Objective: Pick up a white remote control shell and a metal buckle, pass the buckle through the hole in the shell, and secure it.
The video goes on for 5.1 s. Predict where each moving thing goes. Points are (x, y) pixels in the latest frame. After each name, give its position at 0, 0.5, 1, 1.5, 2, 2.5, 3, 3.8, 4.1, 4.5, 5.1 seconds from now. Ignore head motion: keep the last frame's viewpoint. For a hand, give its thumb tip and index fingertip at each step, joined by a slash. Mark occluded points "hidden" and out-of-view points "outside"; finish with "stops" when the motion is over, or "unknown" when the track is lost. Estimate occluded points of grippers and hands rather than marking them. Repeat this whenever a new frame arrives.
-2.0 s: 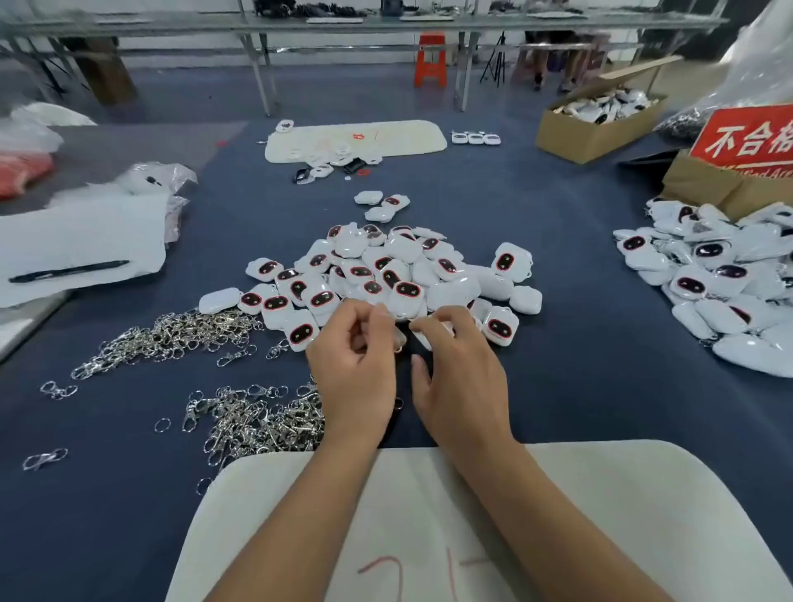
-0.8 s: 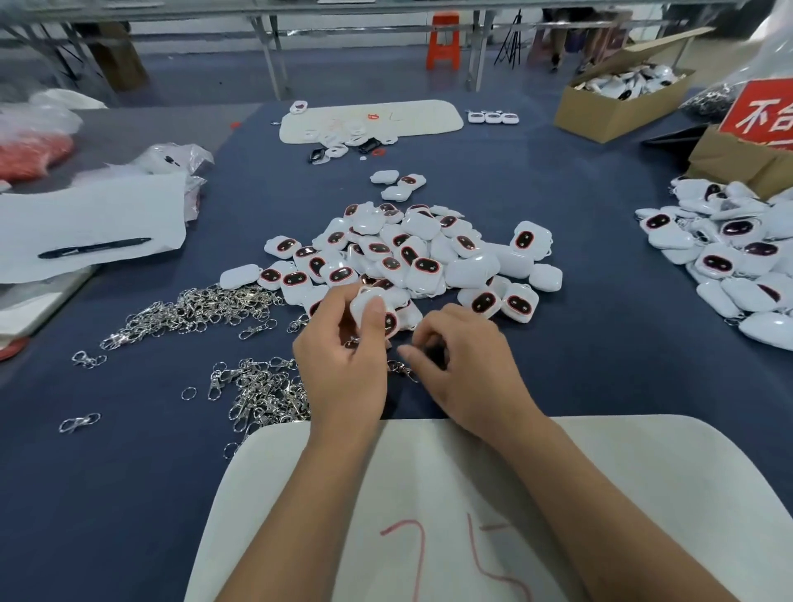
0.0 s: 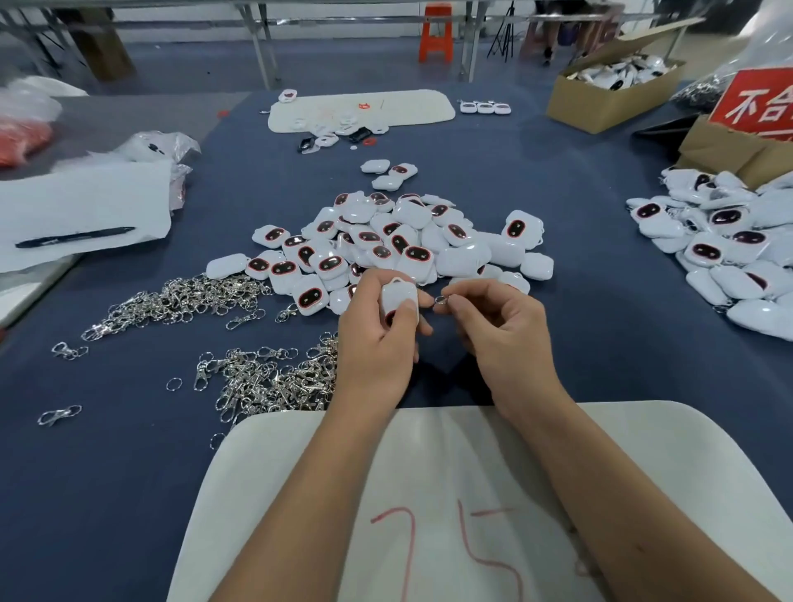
white remote control shell: (398, 302) (399, 307) (396, 306) (396, 308) (395, 306) (401, 309) (414, 312) (495, 307) (485, 317) stops
metal buckle with ring: (440, 300) (437, 309) (435, 307) (444, 310) (444, 309) (442, 308) (432, 298) (447, 322) (437, 306) (433, 305) (434, 315)
left hand: (409, 302)/(413, 292) (433, 312)/(414, 295) (425, 308)/(413, 302) (433, 313)/(423, 305) (432, 311)/(423, 305) (435, 308)/(428, 307) (436, 313)/(422, 292) (442, 315)/(422, 295) (422, 305)/(409, 296) (422, 303)/(413, 297) (421, 311)/(425, 301)
right hand: (452, 298)/(445, 294) (446, 307)/(449, 302) (440, 306)/(435, 311) (447, 307)/(442, 309) (449, 306)/(443, 309) (448, 309)/(442, 307) (444, 299)/(437, 292) (459, 296)/(472, 317) (438, 312)/(436, 311) stops

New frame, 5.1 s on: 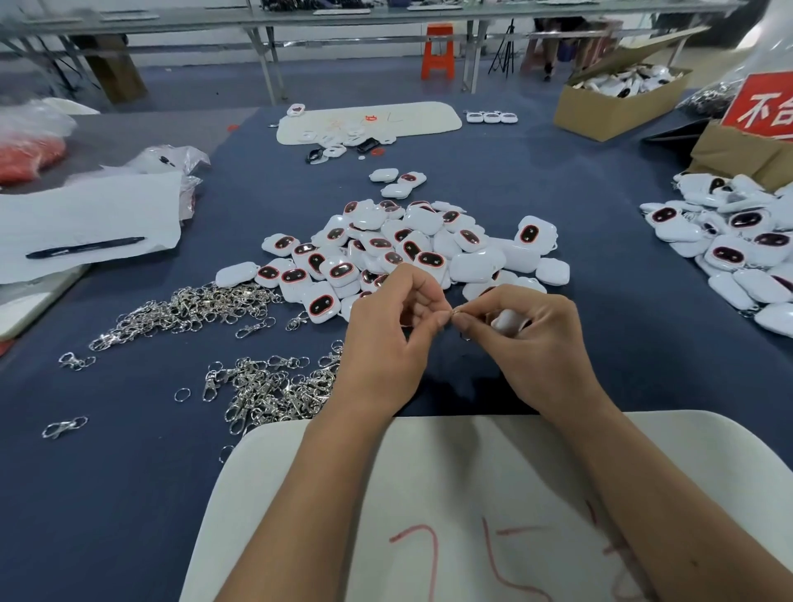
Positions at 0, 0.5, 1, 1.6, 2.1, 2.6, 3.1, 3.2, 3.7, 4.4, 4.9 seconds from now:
white remote control shell: (509, 321) (517, 316) (513, 317) (505, 320) (504, 322) (506, 322) (517, 317) (516, 317) (495, 293) (496, 302) (503, 299)
metal buckle with ring: (454, 318) (463, 315) (462, 320) (447, 314) (453, 314) (452, 311) (458, 310) (456, 306) (465, 326) (463, 333) (469, 314)
left hand: (436, 317)/(441, 306) (447, 305)/(459, 304) (446, 305)/(455, 313) (433, 300)/(442, 304) (436, 303)/(445, 306) (434, 310)/(444, 316) (438, 293)/(450, 302) (437, 295)/(446, 306) (447, 314)/(457, 318) (444, 318)/(456, 324) (452, 307)/(460, 312)
right hand: (454, 319)/(455, 316) (460, 304)/(464, 311) (461, 304)/(464, 315) (454, 312)/(454, 315) (458, 317)/(457, 319) (459, 313)/(453, 312) (464, 300)/(463, 304) (462, 298)/(466, 306) (485, 287)/(493, 277) (487, 292)/(493, 285) (491, 288)/(503, 292)

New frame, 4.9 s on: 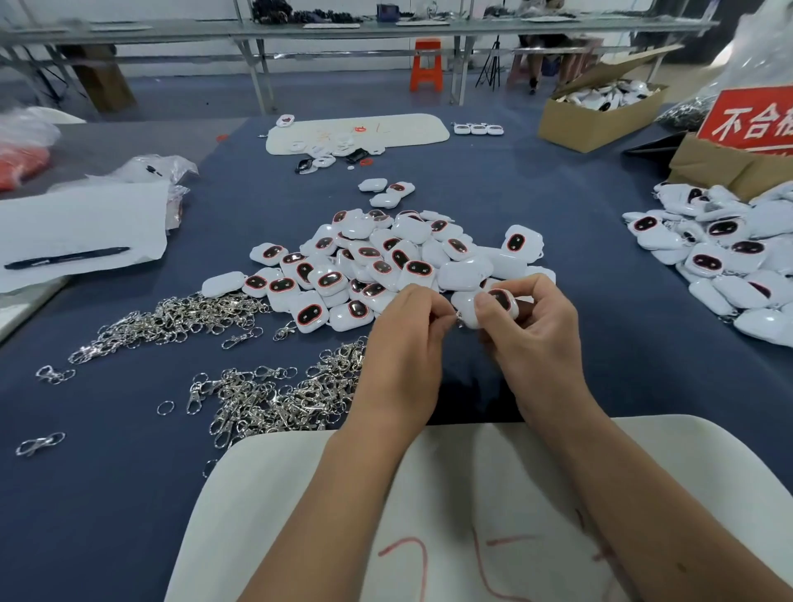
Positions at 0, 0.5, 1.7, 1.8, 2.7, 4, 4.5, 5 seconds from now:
white remote control shell: (491, 307) (491, 305) (478, 307) (477, 309) (469, 302) stops
metal buckle with ring: (457, 321) (458, 324) (441, 322) (449, 323) (417, 303) (440, 310) (435, 309) (432, 306)
left hand: (441, 315)/(448, 319) (444, 315)/(451, 310) (432, 318)/(443, 317) (429, 322)/(445, 328) (433, 304)/(429, 295) (431, 311)/(432, 305) (417, 303)/(418, 301) (442, 316)/(434, 304)
right hand: (479, 296)/(491, 299) (482, 292)/(489, 295) (460, 299)/(474, 296) (456, 304)/(475, 300) (455, 310)/(466, 291) (470, 294)/(470, 281) stops

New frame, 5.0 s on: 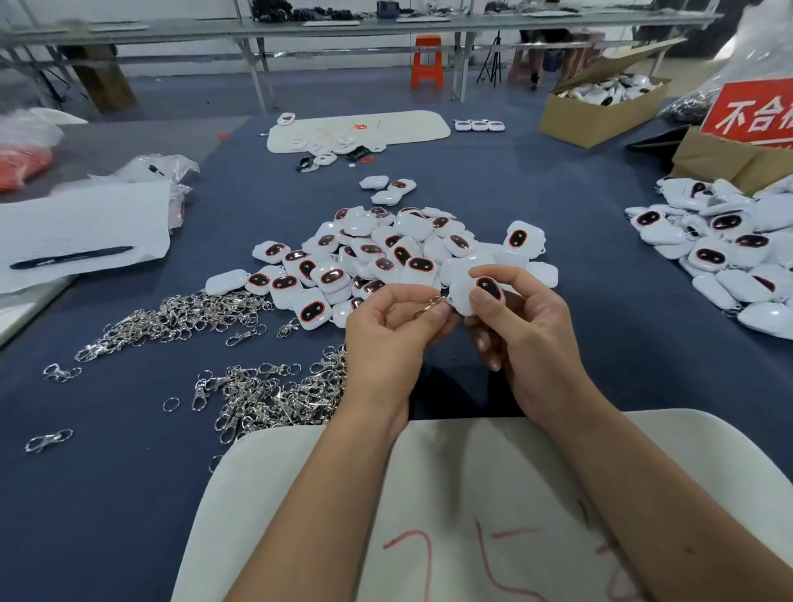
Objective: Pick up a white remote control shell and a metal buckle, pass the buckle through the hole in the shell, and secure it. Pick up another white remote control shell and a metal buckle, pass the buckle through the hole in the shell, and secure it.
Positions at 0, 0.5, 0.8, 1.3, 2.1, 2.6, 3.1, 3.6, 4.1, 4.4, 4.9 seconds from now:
white remote control shell: (477, 295) (476, 302) (487, 297) (487, 293) (480, 324) (447, 337) (459, 333) (473, 335) (732, 277) hidden hidden
metal buckle with ring: (435, 303) (435, 317) (444, 306) (442, 300) (447, 303) (442, 303) (458, 306) (452, 291) hidden hidden hidden
left hand: (444, 313)/(436, 301) (438, 316)/(446, 315) (438, 310)/(444, 306) (424, 310)/(434, 296) (426, 304)/(441, 295) (417, 302)/(435, 296) (434, 307)/(453, 302) (432, 283)/(435, 278) (665, 258)/(666, 254) (538, 290)/(552, 292) (346, 317)/(361, 296)
right hand: (472, 294)/(470, 280) (465, 296)/(473, 285) (481, 294)/(486, 284) (488, 296)/(490, 275) (479, 291)/(463, 298) (457, 304)/(452, 310) (474, 296)/(464, 306) (463, 298)/(466, 294) (700, 286)/(753, 222) (573, 293)/(549, 278) (386, 342)/(380, 347)

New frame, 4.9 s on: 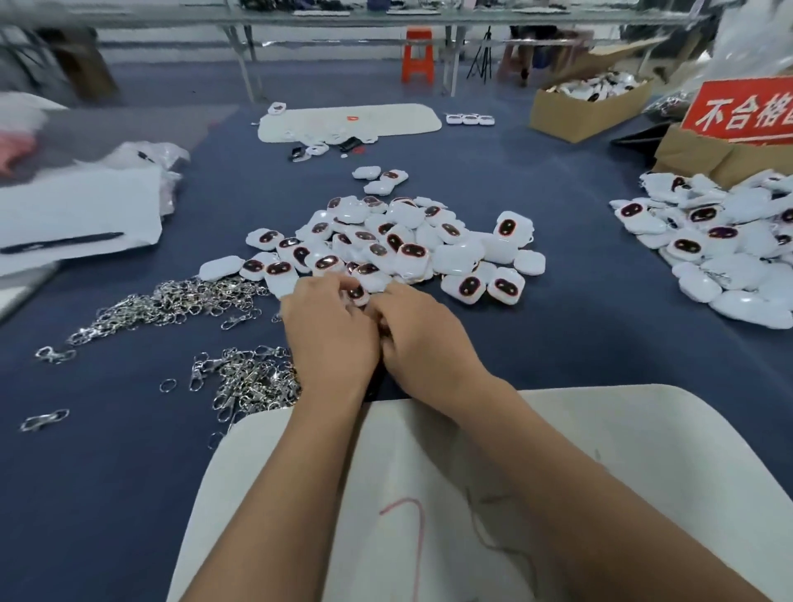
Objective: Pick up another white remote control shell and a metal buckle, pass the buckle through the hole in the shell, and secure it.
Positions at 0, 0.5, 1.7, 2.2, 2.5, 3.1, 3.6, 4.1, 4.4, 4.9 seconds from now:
white remote control shell: hidden hidden (464, 286) (514, 278) (486, 270) (498, 308) (499, 308) (496, 308) (498, 308) (504, 306)
metal buckle with ring: hidden (423, 316) hidden hidden (443, 285) (446, 291) (447, 289) (447, 289) (443, 292) (457, 299)
metal buckle with ring: hidden (434, 333) (456, 337) stops
left hand: (340, 301)/(354, 281) (414, 302)/(418, 298) (438, 302)/(432, 305) (434, 308)/(428, 315) (433, 285)/(429, 282) (436, 295)/(429, 289) (444, 299)/(439, 294) (436, 296)/(437, 293) (437, 300)/(438, 288) (449, 300)/(454, 302)
right hand: (380, 325)/(374, 330) (430, 310)/(429, 311) (493, 275)/(489, 311) (521, 278)/(501, 285) (471, 275)/(482, 315) (457, 289)/(451, 292) (457, 293)/(448, 293) (450, 297)/(450, 294) (458, 291)/(458, 295) (465, 294)/(459, 289)

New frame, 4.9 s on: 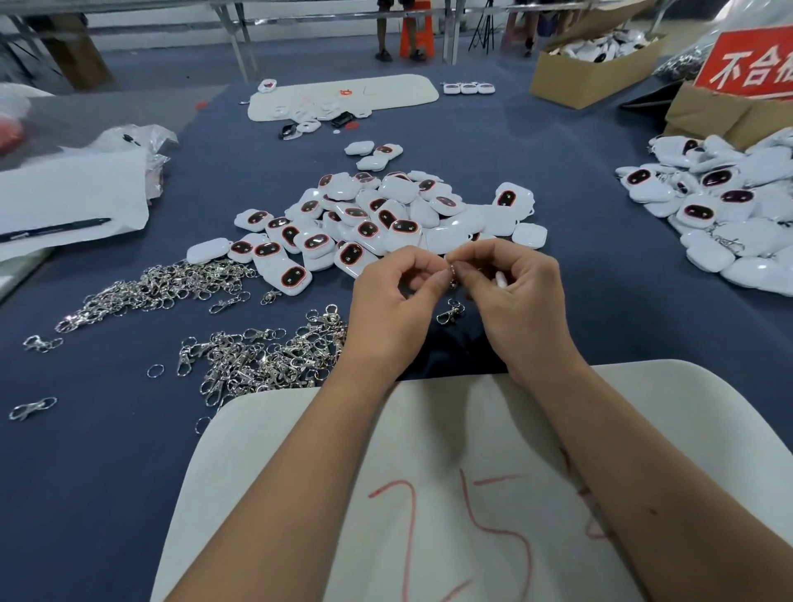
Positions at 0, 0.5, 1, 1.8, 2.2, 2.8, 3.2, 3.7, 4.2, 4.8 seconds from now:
white remote control shell: (501, 279) (494, 283) (488, 287) (490, 283) (488, 285) (485, 288) (493, 283) (503, 278) (494, 289) (502, 280)
metal buckle with ring: (451, 274) (450, 274) (451, 274) (443, 262) (447, 264) (434, 280) (437, 272) (448, 271) stops
left hand: (443, 275)/(447, 277) (439, 279)/(443, 283) (443, 281)/(444, 284) (431, 266)/(438, 274) (435, 271)/(446, 275) (420, 280)/(427, 286) (422, 274)/(426, 280) (433, 267)/(438, 275) (424, 278)/(432, 288) (430, 269)/(436, 278)
right hand: (460, 269)/(453, 263) (463, 269)/(454, 265) (466, 271)/(451, 272) (445, 268)/(442, 278) (452, 270)/(452, 281) (446, 279)/(443, 287) (442, 276)/(442, 279) (453, 267)/(453, 270) (462, 276)/(453, 281) (455, 272)/(450, 274)

